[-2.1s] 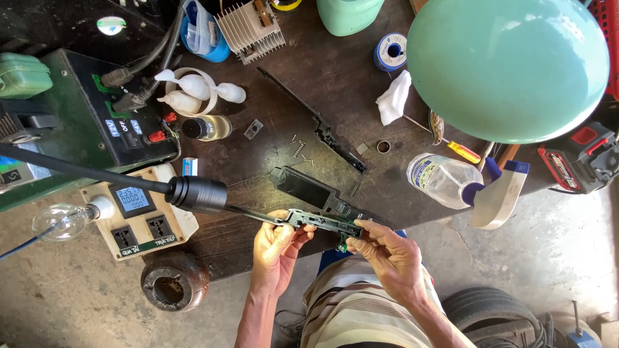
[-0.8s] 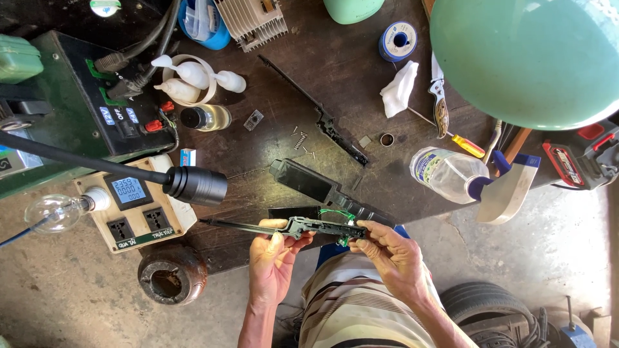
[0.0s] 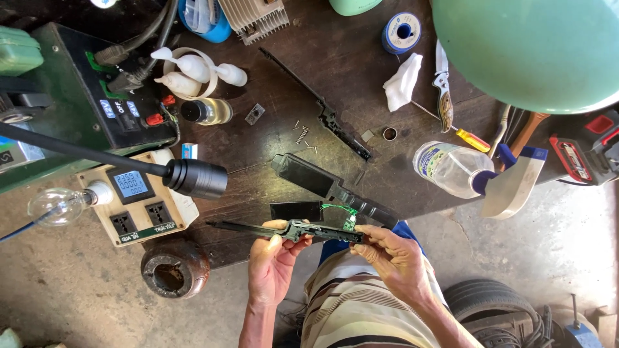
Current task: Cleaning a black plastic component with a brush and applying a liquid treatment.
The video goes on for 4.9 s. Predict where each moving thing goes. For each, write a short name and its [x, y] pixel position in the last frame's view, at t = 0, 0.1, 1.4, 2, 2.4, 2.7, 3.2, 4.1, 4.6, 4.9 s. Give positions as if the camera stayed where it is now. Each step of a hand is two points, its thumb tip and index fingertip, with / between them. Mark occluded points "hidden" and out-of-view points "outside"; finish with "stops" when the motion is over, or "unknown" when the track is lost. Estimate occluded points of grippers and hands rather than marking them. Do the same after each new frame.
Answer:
long black plastic component: [291, 230] [291, 230] [352, 264] [474, 270] [505, 247] [498, 227] outside outside outside outside
paintbrush with orange wooden handle: [532, 125] [532, 125] [532, 125] [538, 127] outside outside outside outside outside outside
left hand: [279, 240]/[291, 224] [283, 242]/[294, 232] [340, 268]/[346, 269] [475, 281]/[477, 273] [510, 260]/[503, 250] [502, 241]/[495, 229] outside outside outside outside
right hand: [357, 250]/[357, 227] [357, 250]/[357, 227] [505, 161]/[512, 160] [486, 167]/[497, 158] [554, 229]/[562, 217] [594, 186]/[594, 175] outside outside outside outside

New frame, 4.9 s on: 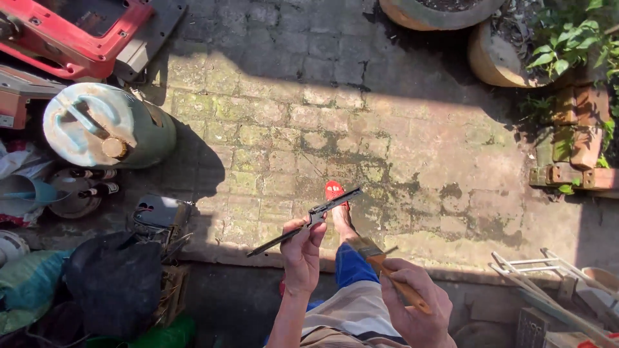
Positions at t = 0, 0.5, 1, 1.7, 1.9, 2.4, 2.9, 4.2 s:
long black plastic component: [311, 219] [329, 167] [331, 158] [329, 154] [326, 155] [326, 155] [333, 159] [343, 166]
paintbrush with orange wooden handle: [389, 273] [369, 109] [345, 115] [347, 116] [371, 93] [363, 101] [366, 105] [392, 89]
left hand: [307, 229]/[304, 225] [332, 172]/[324, 170] [337, 161]/[332, 160] [337, 156]/[331, 154] [333, 159]/[327, 158] [331, 158]/[324, 158] [339, 163]/[332, 164] [347, 172]/[328, 152]
right hand: [384, 278]/[394, 277] [365, 139]/[372, 131] [348, 137]/[348, 128] [347, 141]/[348, 128] [374, 114]/[371, 110] [367, 124]/[370, 111] [369, 126]/[368, 119] [402, 137]/[415, 125]

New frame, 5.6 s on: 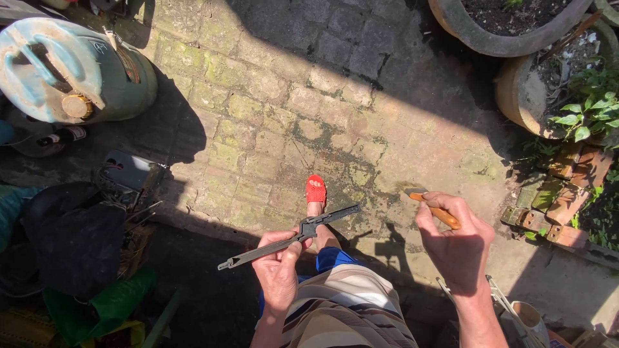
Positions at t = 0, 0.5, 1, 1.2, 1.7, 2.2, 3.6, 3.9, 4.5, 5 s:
long black plastic component: [301, 234] [291, 234] [295, 241] [302, 245] [303, 247] [301, 242] [299, 241] [299, 247] [273, 266] [256, 283]
paintbrush with orange wooden handle: [428, 205] [456, 201] [435, 215] [383, 221] [427, 211] [356, 239] [293, 282] [283, 311] [330, 295] [347, 295]
left hand: [298, 241]/[293, 237] [289, 241]/[284, 237] [294, 249]/[288, 241] [301, 254]/[296, 246] [303, 255]/[298, 246] [303, 250]/[298, 242] [268, 256]/[280, 221] [279, 257]/[285, 224] [273, 276]/[257, 247] [256, 294]/[242, 271]
right hand: [428, 205]/[432, 200] [457, 199]/[468, 198] [434, 217]/[440, 209] [384, 225]/[387, 218] [423, 212]/[428, 214] [351, 245]/[362, 245] [298, 291]/[307, 278] [292, 317]/[306, 317] [329, 305]/[337, 309] [337, 293]/[347, 296]

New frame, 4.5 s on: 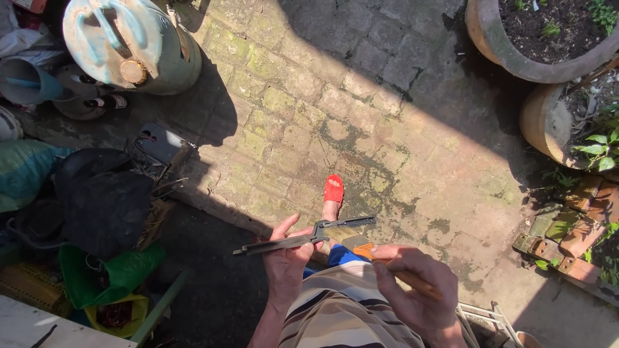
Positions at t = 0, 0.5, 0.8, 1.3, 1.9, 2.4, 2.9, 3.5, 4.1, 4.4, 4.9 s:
long black plastic component: [312, 236] [295, 250] [276, 249] [294, 250] [347, 247] [344, 242] [327, 253] [327, 255] [323, 254] [322, 254] [314, 261]
paintbrush with orange wooden handle: [379, 259] [394, 263] [407, 248] [437, 272] [423, 289] [438, 299] [381, 310] [347, 290] [343, 291] [341, 298] [374, 284]
left hand: [313, 244]/[298, 217] [293, 260]/[282, 236] [275, 261]/[266, 237] [284, 259]/[282, 235] [336, 251]/[334, 229] [333, 238]/[330, 234] [320, 240]/[323, 239] [320, 248]/[326, 250] [317, 240]/[326, 242] [319, 243]/[331, 245] [306, 237]/[318, 241]
right hand: [378, 267]/[385, 272] [383, 261]/[394, 263] [407, 247]/[412, 247] [440, 266]/[444, 265] [410, 281]/[408, 264] [459, 306]/[438, 278] [387, 338]/[388, 325] [338, 319]/[347, 312] [337, 326]/[342, 316] [336, 321]/[341, 315] [381, 334]/[377, 317]

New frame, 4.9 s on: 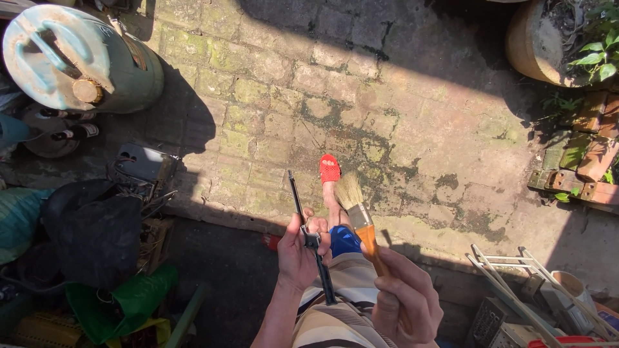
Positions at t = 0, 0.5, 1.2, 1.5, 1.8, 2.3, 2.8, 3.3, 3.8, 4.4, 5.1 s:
long black plastic component: [310, 239] [313, 231] [318, 239] [316, 238] [314, 240] [327, 247] [316, 242] [314, 248] [313, 248] [304, 253] [302, 238]
paintbrush with orange wooden handle: [368, 242] [326, 254] [338, 272] [331, 247] [360, 260] [334, 235] [367, 240] [388, 213] [377, 208] [353, 209] [361, 174]
left hand: [297, 216]/[310, 217] [307, 210]/[318, 215] [310, 211]/[322, 218] [298, 210]/[325, 220] [308, 211]/[323, 213] [323, 226]/[336, 247] [318, 225]/[330, 205] [314, 233]/[327, 222] [313, 231]/[325, 218] [307, 231]/[321, 217] [307, 219]/[319, 205]
right hand: [386, 294]/[380, 277] [327, 277]/[326, 271] [338, 281]/[345, 280] [335, 279]/[341, 275] [357, 271]/[372, 277] [329, 247]/[340, 247] [360, 252]/[369, 239] [385, 218]/[401, 227] [373, 215]/[390, 217] [358, 198]/[369, 188] [367, 166]/[379, 157]

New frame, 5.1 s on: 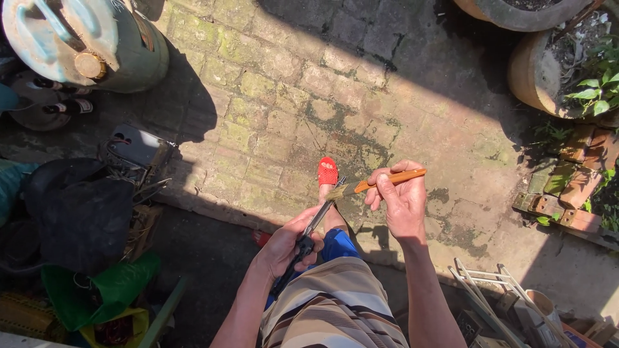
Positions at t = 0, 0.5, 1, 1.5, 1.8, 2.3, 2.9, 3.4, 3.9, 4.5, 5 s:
long black plastic component: [306, 240] [305, 239] [303, 230] [304, 235] [311, 221] [317, 209] [313, 202] [283, 178] [290, 180] [310, 223] [310, 245]
paintbrush with orange wooden handle: [375, 183] [337, 202] [362, 224] [361, 212] [327, 234] [367, 234] [362, 213] [354, 271] [375, 235] [344, 222] [361, 187]
left hand: [313, 221]/[325, 209] [311, 224]/[326, 232] [306, 212]/[315, 208] [302, 213]/[313, 209] [310, 202]/[322, 197] [312, 190]/[328, 181] [304, 186]/[313, 178] [270, 165]/[282, 148] [275, 166]/[291, 151] [304, 202]/[317, 206] [304, 224]/[312, 212]
right hand: [382, 175]/[394, 168] [358, 186]/[360, 185] [369, 228]/[382, 225] [358, 241]/[364, 249] [330, 241]/[333, 242] [370, 243]/[383, 247] [367, 226]/[384, 248] [353, 265]/[356, 267] [372, 247]/[385, 238] [340, 232]/[349, 236] [351, 209]/[351, 214]

